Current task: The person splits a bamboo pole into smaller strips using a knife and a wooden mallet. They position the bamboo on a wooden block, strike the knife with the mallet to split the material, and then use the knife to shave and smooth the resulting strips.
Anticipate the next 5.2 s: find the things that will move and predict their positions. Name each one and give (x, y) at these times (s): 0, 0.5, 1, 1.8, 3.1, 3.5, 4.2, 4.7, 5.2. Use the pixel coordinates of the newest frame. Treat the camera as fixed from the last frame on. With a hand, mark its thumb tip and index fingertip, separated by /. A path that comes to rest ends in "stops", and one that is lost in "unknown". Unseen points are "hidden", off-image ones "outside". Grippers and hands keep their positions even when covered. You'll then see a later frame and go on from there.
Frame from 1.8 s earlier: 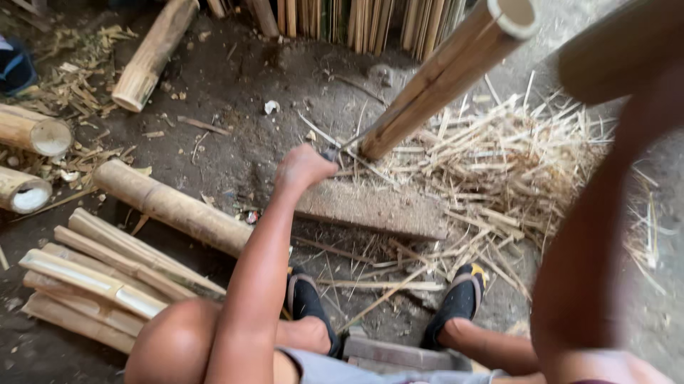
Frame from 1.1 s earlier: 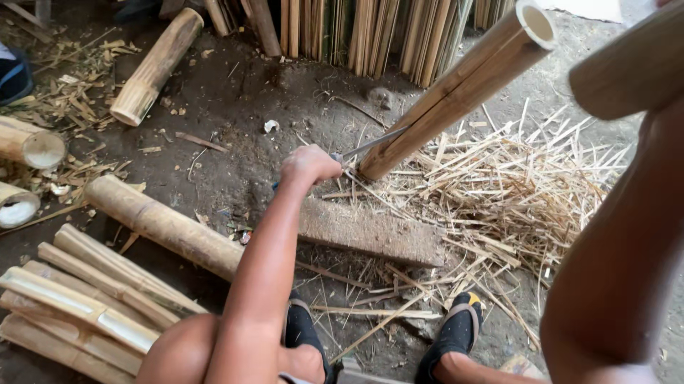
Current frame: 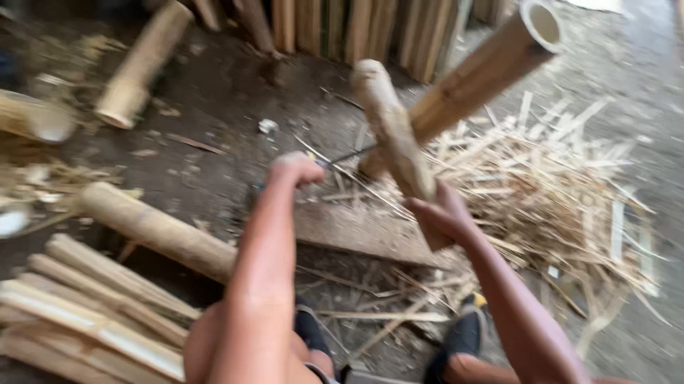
long knife with blue-tipped handle: (333, 161) (331, 152) (322, 154) (314, 156) (241, 132) (367, 144) (428, 121) (422, 123) (417, 115)
wooden club mallet: (401, 147) (564, 92) (504, 101) (495, 109) (380, 188) (419, 189) (434, 193) stops
thick bamboo pole: (462, 91) (462, 91) (462, 91) (462, 91) (462, 91) (462, 91) (462, 91) (481, 63) outside
left hand: (323, 177)/(313, 179) (315, 173)/(308, 174) (308, 174)/(302, 174) (297, 174)/(291, 173) (289, 140)/(272, 125) (367, 154)/(347, 148) (412, 141)/(404, 118) (416, 143)/(403, 135) (423, 144)/(415, 146)
right hand: (405, 201)/(425, 183) (444, 162)/(470, 141) (463, 183)/(475, 164) (422, 183)/(437, 165) (389, 225)/(404, 217) (474, 212)/(468, 207) (498, 114)/(500, 109) (445, 85)/(469, 95) (505, 80)/(532, 72)

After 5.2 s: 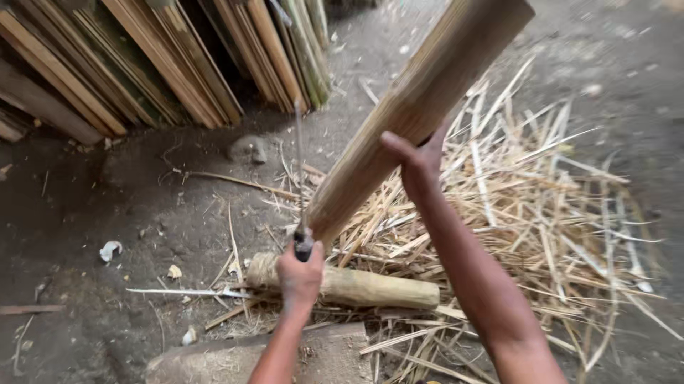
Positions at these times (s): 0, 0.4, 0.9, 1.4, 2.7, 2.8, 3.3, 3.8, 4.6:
long knife with blue-tipped handle: (301, 203) (213, 244) outside outside outside outside outside outside outside
wooden club mallet: (344, 285) (344, 285) (344, 285) (344, 285) (344, 285) (344, 285) (344, 285) (352, 284) outside
thick bamboo pole: (406, 119) hidden hidden outside (252, 363) (259, 340) (288, 262) stops
left hand: (317, 242)/(311, 241) (234, 305)/(233, 307) outside outside outside outside outside outside outside
right hand: (387, 145)/(427, 113) (372, 217)/(519, 112) (339, 381)/outside (321, 310)/(299, 296) (340, 293)/(317, 289) (339, 288)/(319, 283) (400, 242)/(436, 218) (389, 298)/(385, 265) outside

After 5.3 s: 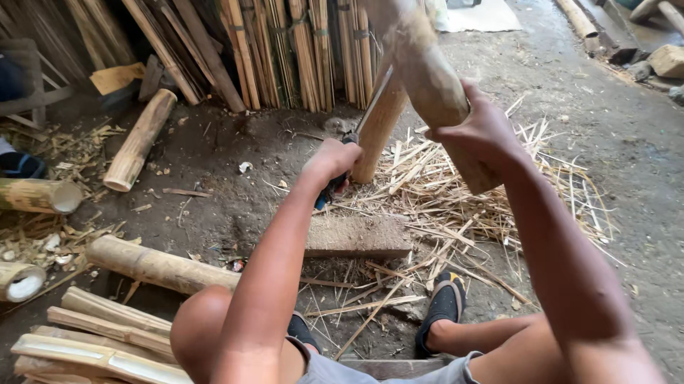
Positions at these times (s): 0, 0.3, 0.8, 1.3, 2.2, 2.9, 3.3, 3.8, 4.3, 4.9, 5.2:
long knife with blue-tipped handle: (358, 128) (363, 129) (357, 149) (336, 176) (347, 192) (343, 214) (339, 219) (333, 221) (337, 224) (333, 238) (341, 241)
wooden club mallet: (438, 91) (525, 41) (451, 78) (386, 123) (372, 161) (373, 152) (395, 128) (365, 187) (447, 168) (414, 205) (414, 205)
thick bamboo pole: (381, 115) (381, 115) (381, 115) (381, 115) (381, 115) (381, 115) (381, 115) (381, 115) (381, 115) (377, 125) (391, 126)
left hand: (357, 158)/(351, 168) (359, 168)/(352, 178) (348, 187)/(339, 195) (347, 188)/(333, 195) (344, 212)/(341, 217) (342, 238)/(332, 245) (337, 238)/(330, 247) (339, 241)/(328, 243) (335, 246)/(325, 253) (331, 259)/(327, 267) (344, 261)/(339, 264)
right hand: (428, 137)/(458, 81) (450, 93)/(493, 29) (432, 127)/(465, 80) (398, 175)/(420, 132) (382, 201)/(403, 163) (397, 203)/(406, 167) (395, 192)/(423, 149) (382, 238)/(398, 203) (417, 213)/(450, 203) (407, 72)/(409, 61) (421, 76)/(421, 78)

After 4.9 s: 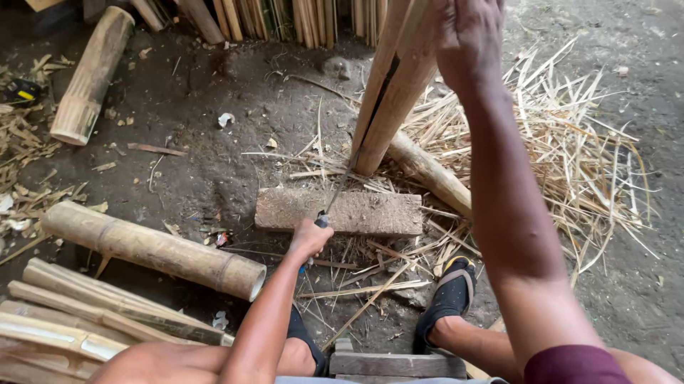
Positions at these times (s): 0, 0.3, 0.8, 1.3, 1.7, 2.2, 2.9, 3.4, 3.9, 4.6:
long knife with blue-tipped handle: (329, 207) (338, 213) (335, 196) (332, 192) (318, 162) (290, 143) (304, 154) (376, 168) (378, 168) (381, 163)
thick bamboo pole: (393, 80) (411, 83) (422, 102) (445, 104) (404, 108) (394, 114) (364, 121) (355, 117) (359, 121) (351, 112)
left hand: (327, 230)/(321, 238) (341, 236)/(335, 238) (343, 216)/(341, 221) (340, 206)/(338, 210) (330, 182)/(327, 190) (309, 181)/(307, 192) (333, 212)/(327, 213) (386, 250)/(374, 246) (388, 247)/(376, 244) (393, 248)/(380, 244)
right hand: (446, 5)/outside (465, 12)/(465, 16) (459, 78)/(486, 75) (504, 99)/(546, 87) (420, 54)/(438, 46) (436, 52)/(428, 49) (387, 76)/(380, 48) (404, 66)/(397, 20) (394, 70)/(422, 3) (393, 50)/(396, 12)

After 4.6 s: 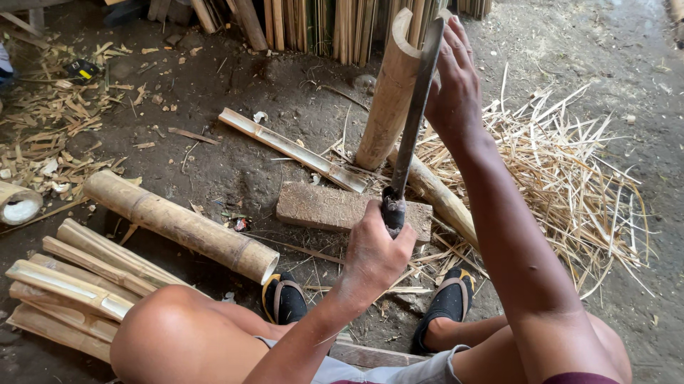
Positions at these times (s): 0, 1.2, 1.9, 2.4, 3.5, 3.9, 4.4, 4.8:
long knife with blue-tipped handle: (406, 151) (393, 149) (403, 163) (413, 149) (366, 179) (365, 176) (357, 192) (359, 180)
wooden club mallet: (440, 197) (443, 202) (443, 52) (633, 56) (455, 93) (395, 127) (548, 68) (386, 139)
thick bamboo pole: (389, 96) (400, 113) stops
left hand: (408, 226)/(397, 224) (400, 211)/(391, 213) (415, 206)/(406, 204) (409, 209)/(404, 213) (364, 196)/(359, 202) (362, 208)/(355, 213) stops
right hand: (425, 62)/(432, 30) (447, 217)/(455, 220) (509, 132)/(560, 37) (525, 109)/outside (451, 160)/(501, 76) (418, 191)/(435, 137) (447, 129)/(496, 84) (399, 196)/(419, 166)

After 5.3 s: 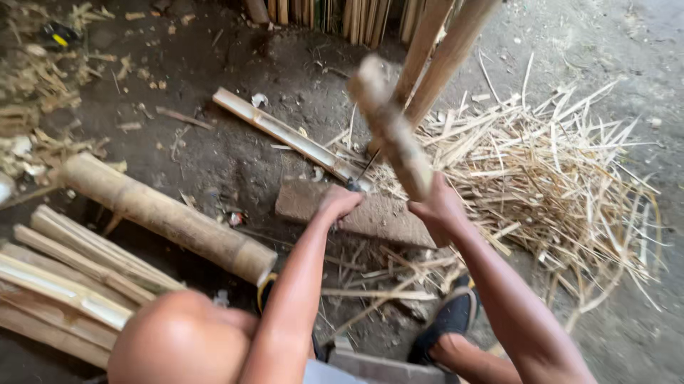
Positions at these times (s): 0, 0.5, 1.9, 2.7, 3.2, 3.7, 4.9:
long knife with blue-tipped handle: (361, 174) (366, 184) (407, 195) (408, 211) (418, 213) (415, 194) (488, 195)
wooden club mallet: (400, 144) (541, 133) (462, 207) stops
thick bamboo pole: (436, 64) (436, 64) (527, 63) (494, 131) (564, 158) (417, 188) (440, 241)
left hand: (357, 202)/(350, 208) (357, 209)/(350, 214) (492, 79)/(462, 10) (450, 112)/(407, 58) (482, 129)/(453, 82) (385, 147)/(368, 96) (393, 200)/(388, 171)
right hand: (420, 192)/(442, 164) (448, 197)/(489, 183) (398, 223)/(401, 229) (402, 230)/(402, 236) (399, 240)/(412, 239) (405, 233)/(415, 223) (464, 286)/(474, 260)

